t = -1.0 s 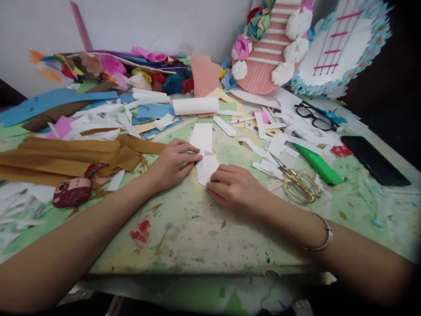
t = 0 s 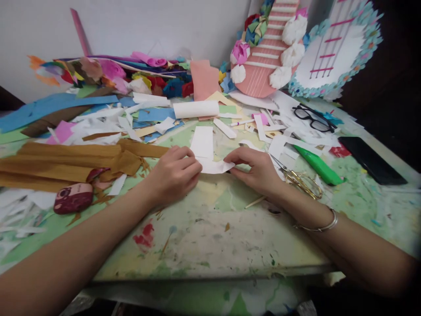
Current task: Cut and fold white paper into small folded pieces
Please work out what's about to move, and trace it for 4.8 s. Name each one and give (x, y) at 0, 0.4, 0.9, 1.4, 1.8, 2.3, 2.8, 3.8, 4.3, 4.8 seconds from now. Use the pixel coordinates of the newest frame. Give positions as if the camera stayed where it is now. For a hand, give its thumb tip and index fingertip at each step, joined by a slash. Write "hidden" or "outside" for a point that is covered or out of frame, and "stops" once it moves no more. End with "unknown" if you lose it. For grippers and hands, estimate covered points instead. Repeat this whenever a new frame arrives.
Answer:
small white paper piece with tapered ends: (214, 167) (216, 171) (213, 171) (212, 173) stops
left hand: (198, 170)/(198, 174) (200, 178)/(206, 176) (198, 176)/(197, 178) (197, 178)/(199, 182) (198, 181)/(199, 185) (197, 182)/(197, 185) (194, 182)/(196, 185) stops
right hand: (230, 168)/(226, 165) (236, 171)/(229, 168) (234, 170)/(231, 174) (233, 174)/(228, 176) (232, 175)/(229, 178) (233, 178)/(228, 182) (234, 181)/(230, 182) stops

